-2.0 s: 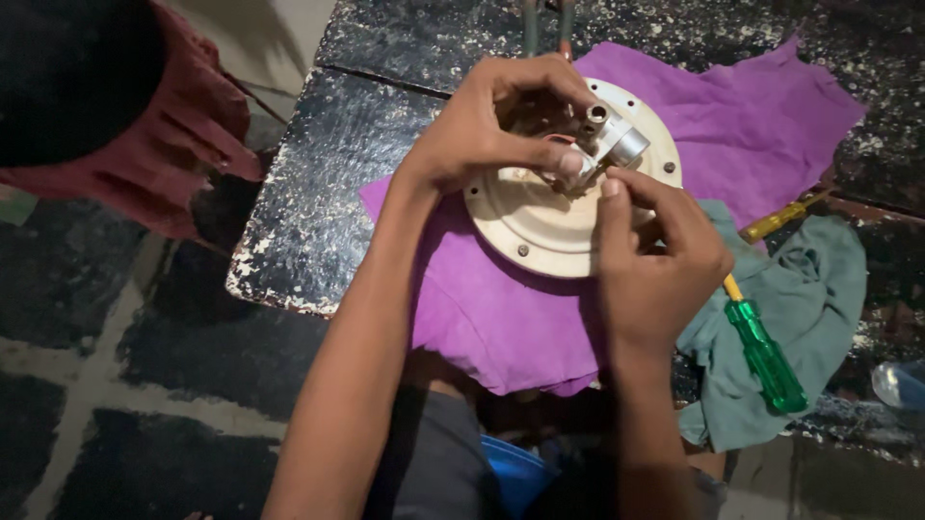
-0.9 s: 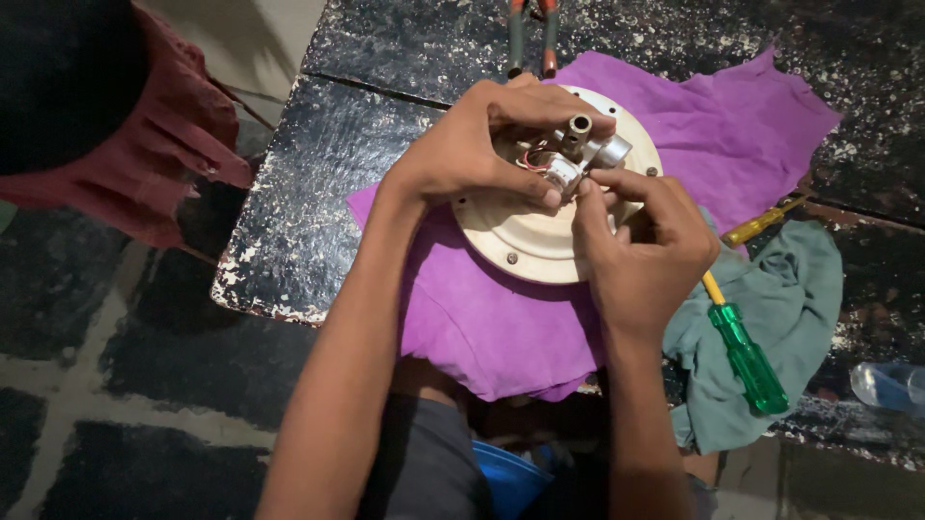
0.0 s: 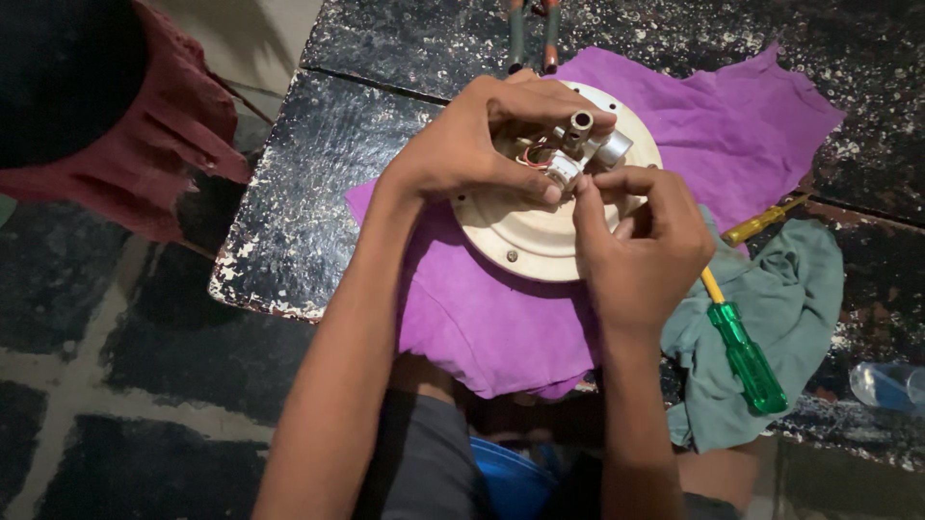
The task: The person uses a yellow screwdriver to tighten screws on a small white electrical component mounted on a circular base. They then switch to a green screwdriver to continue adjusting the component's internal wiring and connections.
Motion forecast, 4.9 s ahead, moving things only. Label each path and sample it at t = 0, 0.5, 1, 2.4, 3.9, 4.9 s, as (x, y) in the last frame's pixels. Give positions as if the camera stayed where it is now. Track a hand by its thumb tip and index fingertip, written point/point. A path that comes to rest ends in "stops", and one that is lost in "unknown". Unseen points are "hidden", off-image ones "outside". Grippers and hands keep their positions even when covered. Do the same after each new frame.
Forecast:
silver capacitor with white connector bracket: (593, 153) (590, 154) (590, 155) (583, 172) (589, 151) (589, 166)
small metal screw: (585, 176) hidden hidden (576, 311) stops
left hand: (550, 211)/(600, 122) (547, 211)/(597, 124) (543, 208)/(593, 121) (528, 202)/(593, 66) (547, 145)/(582, 82) (544, 170)/(563, 91)
right hand: (586, 181)/(605, 184) (598, 201)/(602, 184) (584, 189)/(596, 186) (625, 298)/(624, 290) (588, 182)/(627, 115) (623, 181)/(628, 131)

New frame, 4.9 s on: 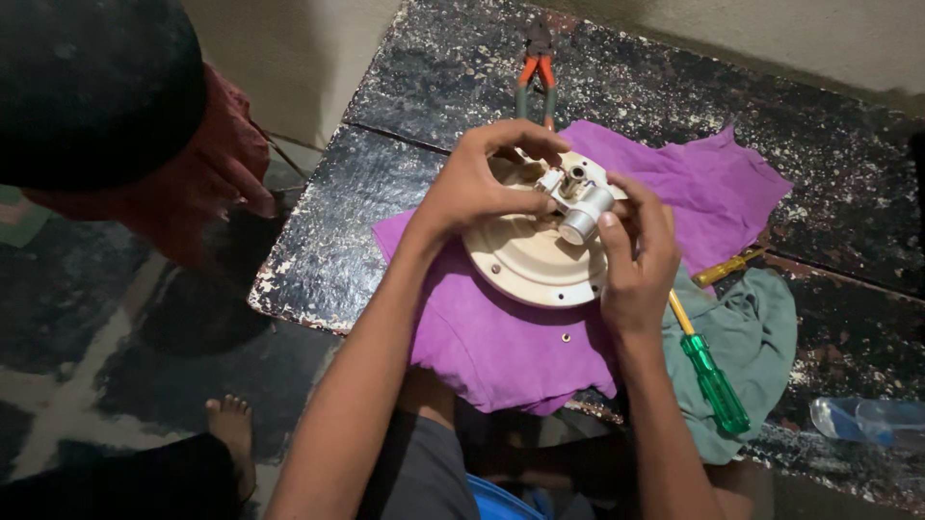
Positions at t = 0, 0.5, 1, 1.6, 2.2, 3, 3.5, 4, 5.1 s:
silver capacitor with white connector bracket: (581, 207) (555, 210) (571, 213) (579, 207) (582, 203) (579, 204) (580, 202) stops
left hand: (545, 207)/(562, 148) (545, 192)/(549, 168) (551, 198)/(560, 154) (543, 217)/(539, 183) (547, 208)/(550, 171) (546, 212)/(572, 167) stops
right hand: (608, 220)/(612, 182) (574, 235)/(592, 219) (579, 241)/(597, 201) (595, 227)/(615, 187) (567, 240)/(607, 183) (583, 236)/(614, 178) (593, 234)/(615, 178) (596, 224)/(615, 174) (591, 226)/(621, 174)

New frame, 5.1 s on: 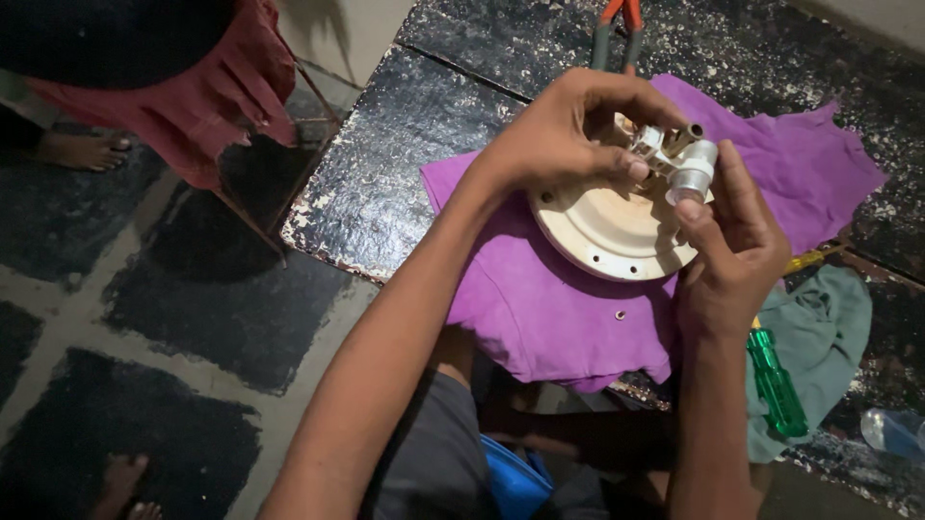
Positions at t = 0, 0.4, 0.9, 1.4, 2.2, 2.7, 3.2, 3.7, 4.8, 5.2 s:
cream circular fan motor base: (619, 199) (618, 197) (624, 199) (626, 205) (630, 190) (641, 185) (642, 191) (653, 193) (629, 186) (635, 186)
silver capacitor with white connector bracket: (681, 165) (683, 162) (688, 160) (686, 162) (683, 148) (688, 144) (691, 143) (686, 149) (673, 143) (677, 144)
small metal screw: (620, 315) (620, 315) (620, 315) (620, 315) (620, 315) (621, 302) (651, 239) (664, 186) (645, 170) (648, 172)
left hand: (641, 179)/(678, 121) (648, 163)/(682, 116) (652, 162)/(679, 115) (656, 166)/(671, 125) (661, 168)/(684, 82) (666, 166)/(683, 84) (660, 179)/(665, 117) (655, 177)/(660, 120) (645, 174)/(653, 119) (651, 184)/(650, 125)
right hand: (686, 202)/(729, 144) (686, 195)/(727, 142) (683, 194)/(730, 142) (681, 193)/(729, 142) (722, 251)/(750, 214) (629, 305)/(638, 295) (672, 240)/(684, 230) (670, 203)/(696, 180) (643, 190)/(654, 175) (652, 185)/(663, 169)

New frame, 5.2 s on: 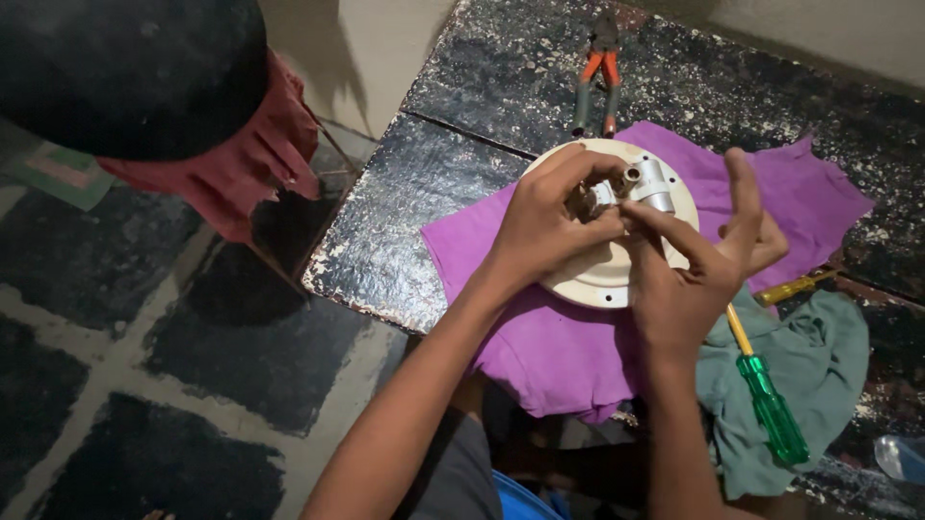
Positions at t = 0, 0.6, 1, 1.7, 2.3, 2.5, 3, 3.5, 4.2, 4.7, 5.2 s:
green-handled screwdriver with yellow shaft: (752, 365) (752, 365) (752, 365) (752, 365) (752, 365) (752, 365) (752, 365) (752, 365) (751, 359) (771, 434) (665, 373)
left hand: (621, 224)/(615, 173) (620, 215)/(622, 164) (618, 222)/(621, 171) (619, 219)/(621, 161) (617, 219)/(628, 164) (610, 218)/(616, 169) (622, 207)/(625, 163) (628, 206)/(623, 164) (627, 212)/(623, 174) stops
right hand: (624, 225)/(630, 211) (631, 218)/(631, 213) (625, 214)/(638, 209) (633, 218)/(637, 208) (635, 222)/(640, 208) (629, 218)/(638, 208) (628, 215)/(636, 206) (631, 215)/(637, 206) (745, 371)/(791, 365) (758, 448)/(765, 450) (656, 387)/(688, 394)

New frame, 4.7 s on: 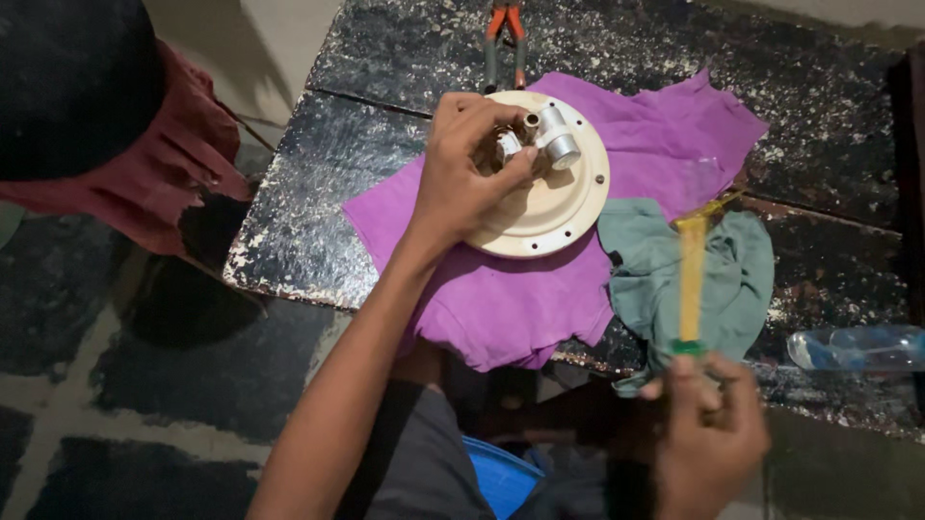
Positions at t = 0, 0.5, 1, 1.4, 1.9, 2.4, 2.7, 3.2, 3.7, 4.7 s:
green-handled screwdriver with yellow shaft: (689, 344) (589, 304) (601, 302) (609, 295) (603, 289) (614, 296) (604, 302) (594, 298) (589, 302) (584, 299)
left hand: (529, 158)/(517, 122) (526, 157)/(519, 122) (505, 140)/(518, 118) (502, 150)/(519, 121) (502, 163)/(525, 117) (512, 167)/(519, 116) (517, 164)/(519, 113) (517, 157)/(517, 111) (517, 171)/(520, 107) (524, 165)/(525, 86)
right hand: (679, 358)/(686, 360) (583, 319)/(612, 320) (591, 319)/(628, 327) (605, 321)/(634, 309) (598, 325)/(626, 307) (611, 318)/(642, 307) (601, 317)/(627, 307) (592, 313)/(616, 303) (583, 315)/(612, 309) (576, 313)/(605, 310)

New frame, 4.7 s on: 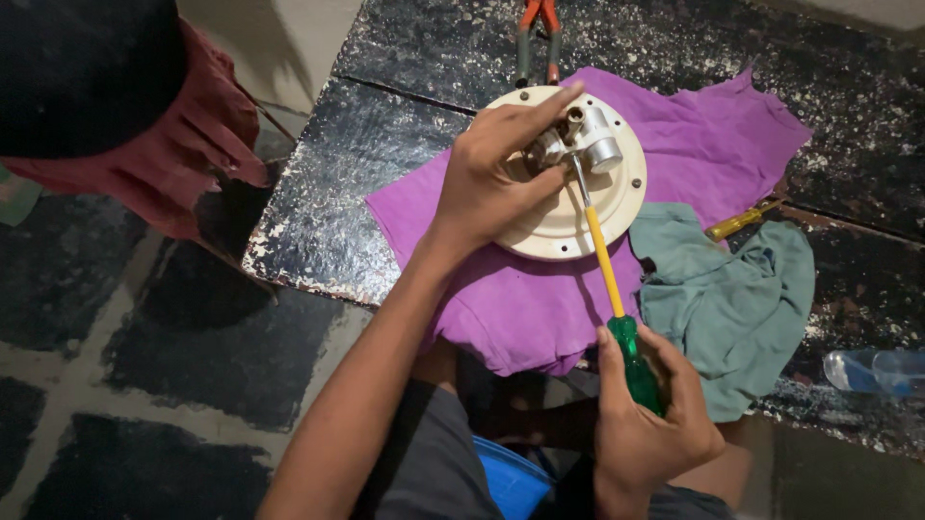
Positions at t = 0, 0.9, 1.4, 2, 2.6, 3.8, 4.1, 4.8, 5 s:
green-handled screwdriver with yellow shaft: (620, 319) (624, 320) (624, 320) (627, 316) (626, 320) (643, 320) stops
left hand: (562, 172)/(572, 87) (551, 172)/(572, 96) (558, 172)/(564, 101) (566, 173)/(568, 100) (563, 169)/(568, 98) (561, 176)/(570, 102) (562, 176)/(569, 102) (557, 168)/(562, 78) (559, 169)/(556, 60)
right hand: (608, 331)/(640, 331) (610, 332)/(649, 334) (610, 333)/(646, 337) (615, 330)/(651, 317) (615, 331)/(653, 322) (633, 343)/(673, 319) stops

